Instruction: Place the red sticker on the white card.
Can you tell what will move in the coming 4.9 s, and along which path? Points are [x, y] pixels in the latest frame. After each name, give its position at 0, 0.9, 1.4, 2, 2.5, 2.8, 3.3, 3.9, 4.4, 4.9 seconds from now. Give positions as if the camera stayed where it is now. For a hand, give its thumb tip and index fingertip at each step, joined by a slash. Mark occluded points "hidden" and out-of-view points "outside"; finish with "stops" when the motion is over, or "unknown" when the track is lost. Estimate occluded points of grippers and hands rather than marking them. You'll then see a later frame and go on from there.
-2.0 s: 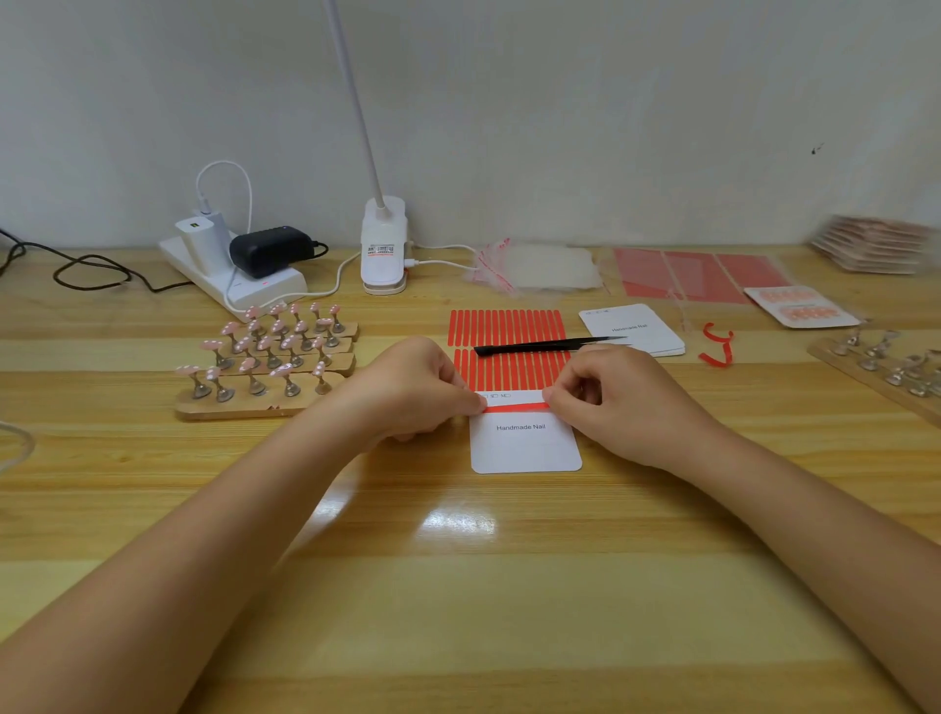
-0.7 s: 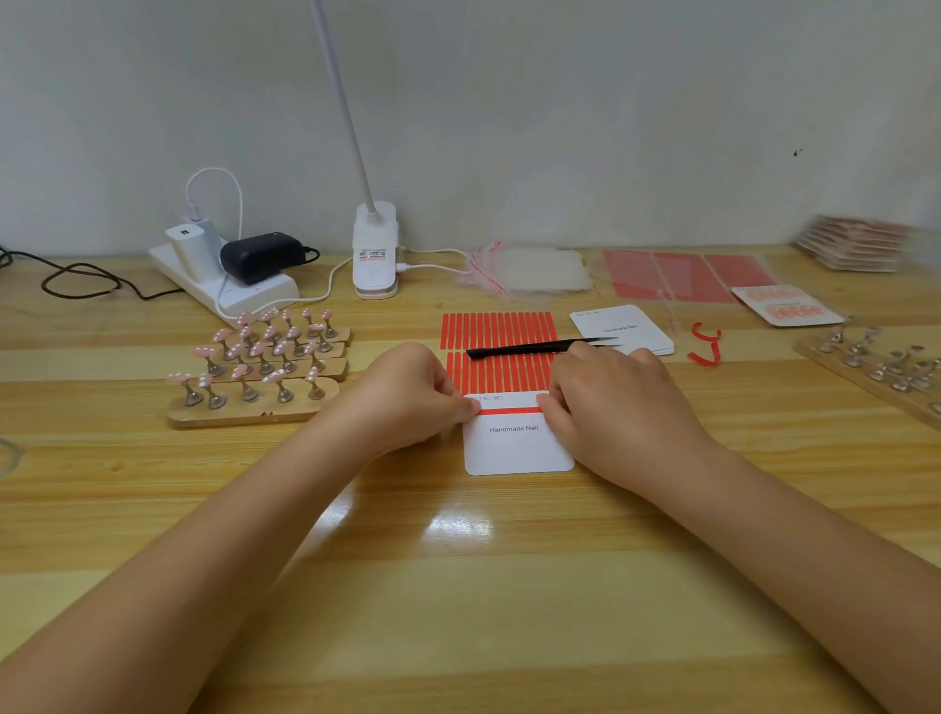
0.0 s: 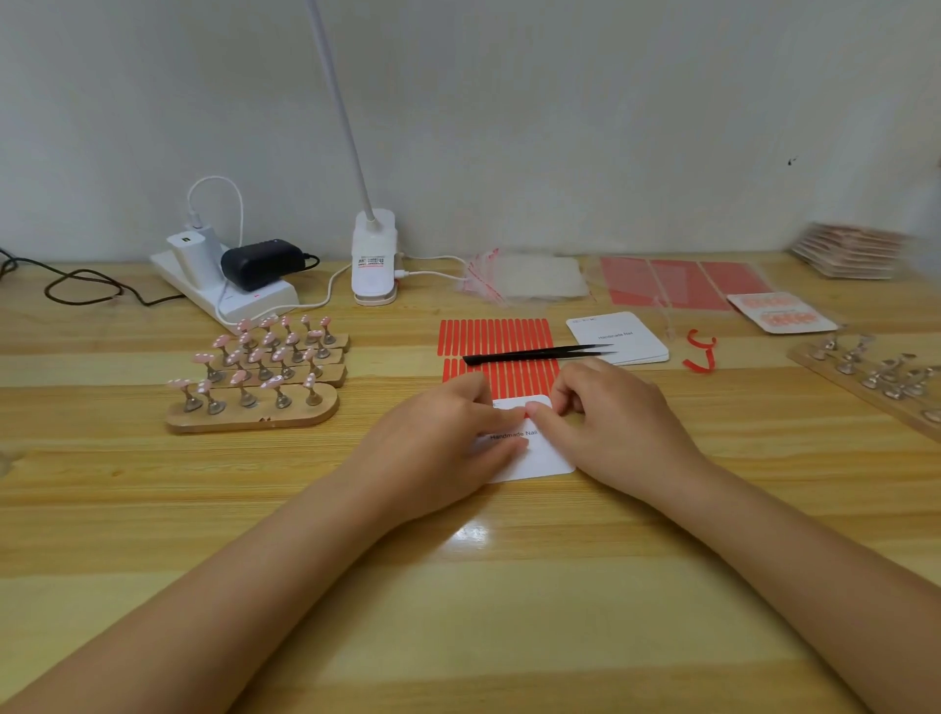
white Handmade Nail card: [519, 439] [518, 438] [512, 401] [502, 397] [494, 390] stops
red sticker strip: [518, 415] [509, 417] [510, 375] [495, 370] [485, 364] [487, 368] [491, 370] [492, 373] [502, 354] [565, 319]
black tweezers: [534, 353] [534, 353] [534, 353] [587, 321] [645, 287] [586, 379] [569, 414] [565, 424] [616, 382] [664, 349]
left hand: [526, 434]/[535, 408] [531, 441]/[470, 399] [516, 408]/[477, 348] [475, 384]/[482, 370] [471, 381]/[478, 360] [477, 382]/[481, 364] [477, 383]/[488, 364] [478, 383]/[488, 368] [472, 382]/[481, 364] [476, 378]/[482, 357]
right hand: [524, 398]/[559, 413] [552, 382]/[539, 395] [544, 367]/[549, 351] [552, 354]/[532, 362] [593, 270]/[608, 284] [534, 332]/[504, 328] [490, 384]/[516, 398] [494, 379]/[523, 398] [551, 331]/[571, 360] [614, 296]/[629, 325]

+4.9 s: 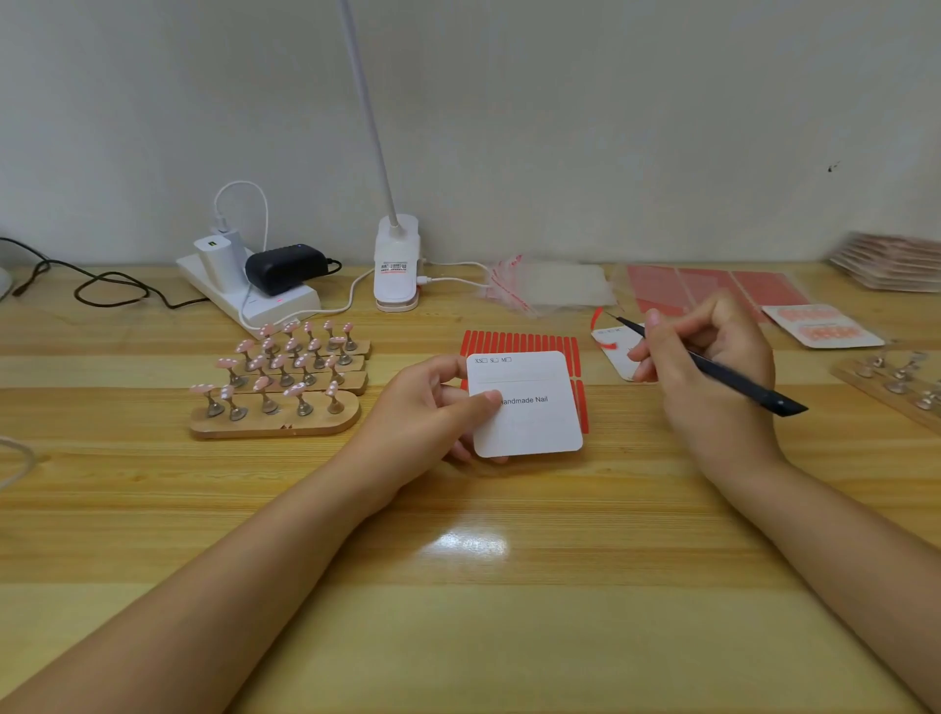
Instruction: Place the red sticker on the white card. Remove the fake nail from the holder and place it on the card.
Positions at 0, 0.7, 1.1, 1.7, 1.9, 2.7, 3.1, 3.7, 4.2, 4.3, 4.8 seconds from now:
white Handmade Nail card: [523, 403] [525, 414] [526, 417] [530, 416] [531, 418] [537, 423] [513, 433] [507, 441] stops
red sticker strip: [597, 330] [587, 353] [634, 312] [754, 325] [738, 325] [763, 345] [777, 355] stops
black tweezers: [706, 365] [690, 365] [750, 350] [901, 281] [901, 278] [715, 337] [634, 407] [617, 402] [396, 404] [385, 403] [448, 393]
wooden nail holder with five metal stands: [273, 418] [273, 418] [273, 418] [273, 418] [273, 418] [273, 418] [273, 418] [273, 418] [271, 418] [265, 420] [323, 398]
large pink fake nail: [201, 389] [201, 389] [201, 389] [201, 389] [201, 389] [201, 389] [201, 389] [201, 389] [201, 389] [200, 388] [260, 357]
pink fake nail: [226, 392] [226, 392] [226, 392] [226, 392] [226, 392] [226, 392] [226, 392] [226, 392] [226, 392] [225, 390] [288, 363]
pink fake nail: [262, 383] [262, 383] [262, 383] [262, 383] [262, 383] [262, 383] [262, 383] [262, 383] [262, 383] [259, 381] [321, 360]
pink fake nail: [294, 389] [294, 389] [294, 389] [294, 389] [294, 389] [294, 389] [294, 389] [294, 389] [294, 389] [295, 387] [363, 371]
small pink fake nail: [332, 387] [332, 387] [332, 387] [332, 387] [332, 387] [332, 387] [332, 387] [332, 387] [332, 387] [332, 385] [402, 377]
left hand: [503, 390]/[510, 369] [503, 395]/[519, 378] [504, 394]/[521, 362] [503, 396]/[516, 356] [504, 395]/[508, 343] [511, 403]/[492, 326] [498, 410]/[480, 334] [178, 324]/[182, 301] [195, 442]/[201, 404] [201, 444]/[204, 408] [255, 415]/[260, 377]
right hand: [650, 307]/[666, 339] [630, 322]/[650, 348] [712, 278]/[712, 311] [805, 271]/[809, 303] [800, 269]/[811, 307] [632, 315]/[632, 352] [576, 404]/[579, 401] [547, 397]/[555, 386] [330, 443]/[367, 397] [320, 443]/[356, 398] [377, 424]/[409, 384]

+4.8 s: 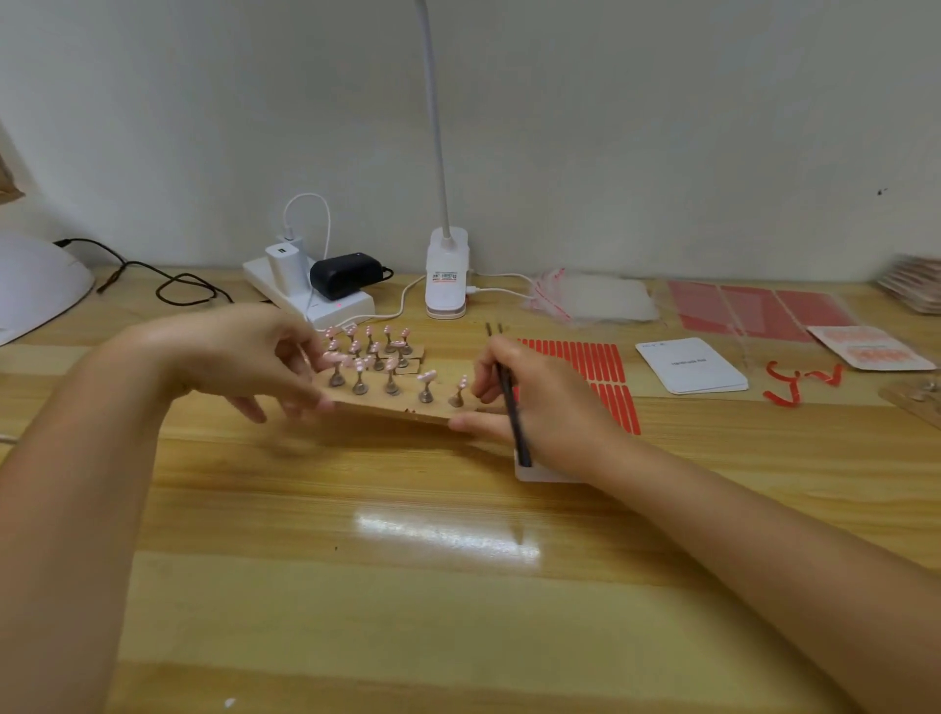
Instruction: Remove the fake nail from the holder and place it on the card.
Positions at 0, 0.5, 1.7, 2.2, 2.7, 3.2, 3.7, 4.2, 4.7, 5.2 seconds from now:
black tweezers: [510, 397] [718, 375] [707, 388] [667, 365] [620, 404] [620, 396] [668, 371] [662, 449] [634, 472] [627, 488]
wooden nail holder with five metal stands: [393, 397] [585, 364] [582, 386] stops
large pink fake nail: [334, 358] [532, 330] [531, 357] [531, 356] [531, 356] [532, 357] [556, 327] [546, 401] [533, 416] [533, 422]
pink fake nail: [360, 364] [554, 336] [554, 360] stops
pink fake nail: [391, 362] [583, 333] [582, 356] stops
pink fake nail: [426, 374] [619, 342] [617, 363] hidden hidden hidden hidden [619, 362] stops
small pink fake nail: [463, 381] [656, 343] [651, 365] hidden hidden hidden hidden [651, 364] stops
left hand: [331, 410]/[333, 376] [537, 365]/[524, 335] [540, 363]/[537, 364] [540, 365]/[535, 362] [536, 364]/[535, 364] [539, 364]/[536, 361] [542, 366]/[536, 361] [535, 432]/[538, 398] [542, 442]/[541, 390] [542, 443]/[541, 392]
right hand: [442, 424]/[472, 388] [638, 386]/[678, 363] [637, 404]/[661, 378] [594, 322]/[569, 326] [548, 379]/[569, 376] [547, 371]/[571, 382] [589, 329]/[608, 351] [573, 417]/[601, 430] [539, 432]/[599, 462] [549, 438]/[582, 458]

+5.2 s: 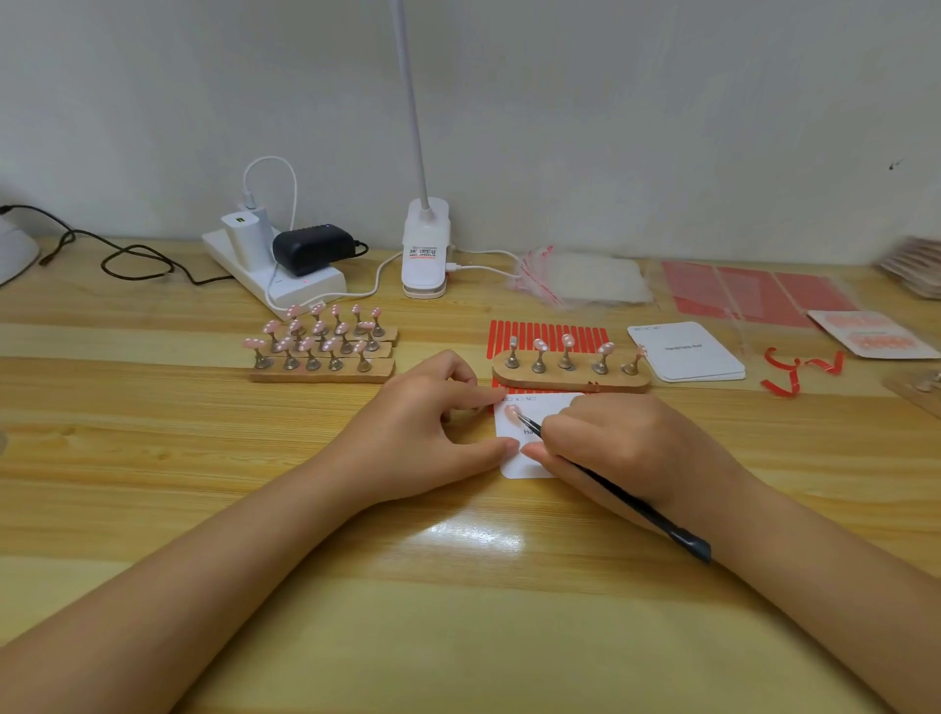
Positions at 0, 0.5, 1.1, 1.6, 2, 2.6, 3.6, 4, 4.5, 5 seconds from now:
black tweezers: [613, 489] [683, 438] [674, 400] [661, 396] [669, 375] [690, 419] [677, 461] [701, 406] [688, 403] [701, 380]
pink fake nail: [540, 345] [540, 345] [540, 345] [540, 345] [545, 348] [548, 381] [536, 416] stops
left hand: [521, 437]/[522, 380] [514, 424]/[516, 381] [555, 366]/[548, 322] [555, 368]/[553, 329] [555, 371]/[551, 336] [553, 372]/[550, 339] [554, 370]/[550, 337] [592, 369]/[580, 355] [589, 363]/[579, 364] [593, 364]/[581, 367]
right hand: [528, 432]/[564, 454] [572, 391]/[601, 401] [575, 372]/[599, 378] [572, 369]/[592, 381] [576, 347]/[601, 369] [584, 392]/[608, 407] [573, 411]/[596, 426] [610, 360]/[628, 372] [603, 365]/[614, 379] [604, 350]/[619, 369]

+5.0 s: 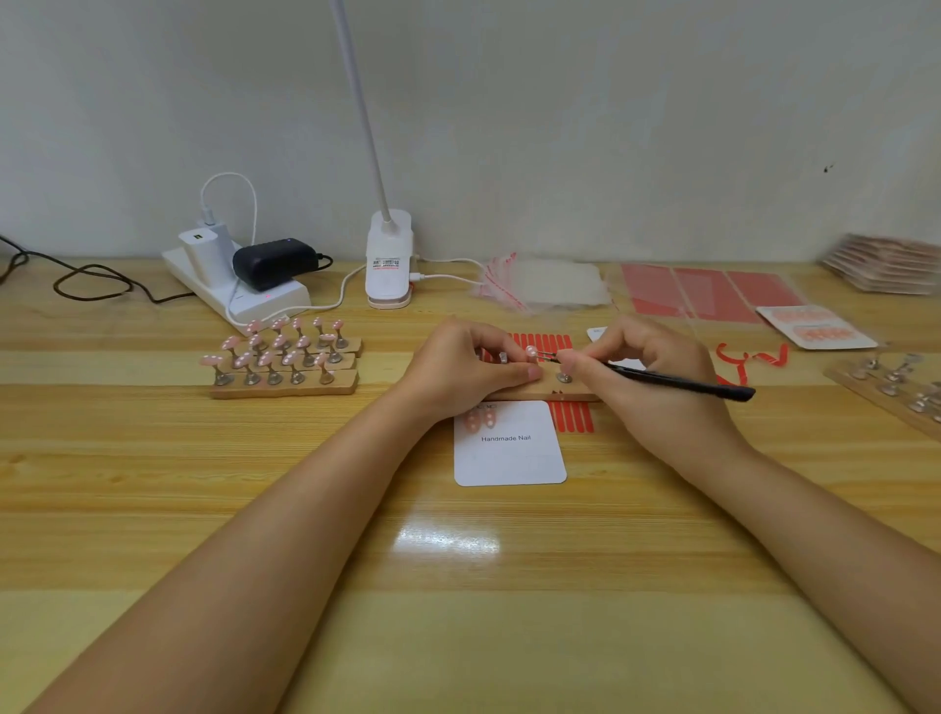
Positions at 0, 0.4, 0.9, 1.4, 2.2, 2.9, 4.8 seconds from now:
black tweezers: [647, 377] [681, 330] [647, 396] [615, 460] [693, 399] [670, 408] [636, 461]
pink fake nail: [531, 353] [548, 316] [527, 367] [506, 418] [500, 426] stops
pink fake nail: [564, 354] [564, 354] [564, 354] [564, 354] [564, 354] [564, 354] [518, 419]
left hand: [549, 366]/[538, 369] [548, 368]/[537, 371] [546, 370]/[535, 369] [549, 371]/[535, 370] [536, 369]/[524, 370] [568, 372]/[575, 357] [562, 372]/[561, 366]
right hand: [556, 353]/[572, 370] [591, 295]/[615, 319] unknown

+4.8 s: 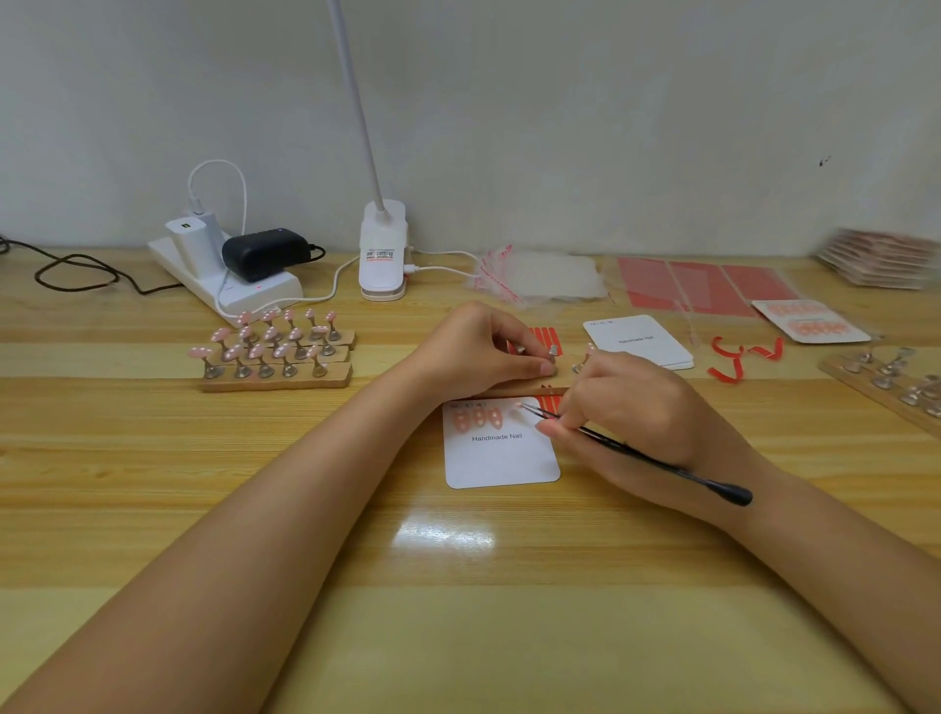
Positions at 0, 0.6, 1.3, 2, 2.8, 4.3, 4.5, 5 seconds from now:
black tweezers: [634, 453] [633, 470] [731, 391] [718, 397] [690, 414] [704, 376] [688, 397] [715, 372]
left hand: [559, 365]/[558, 359] [560, 366]/[559, 362] [604, 373]/[582, 361] [589, 367]/[596, 361] [586, 368]/[585, 364] [593, 369]/[586, 364] stops
right hand: [530, 410]/[559, 424] [538, 425]/[568, 437] [646, 345]/[670, 366] [632, 351]/[655, 371] [608, 364]/[630, 381] [613, 338]/[639, 362] [607, 353]/[635, 373] [635, 317]/[659, 348]

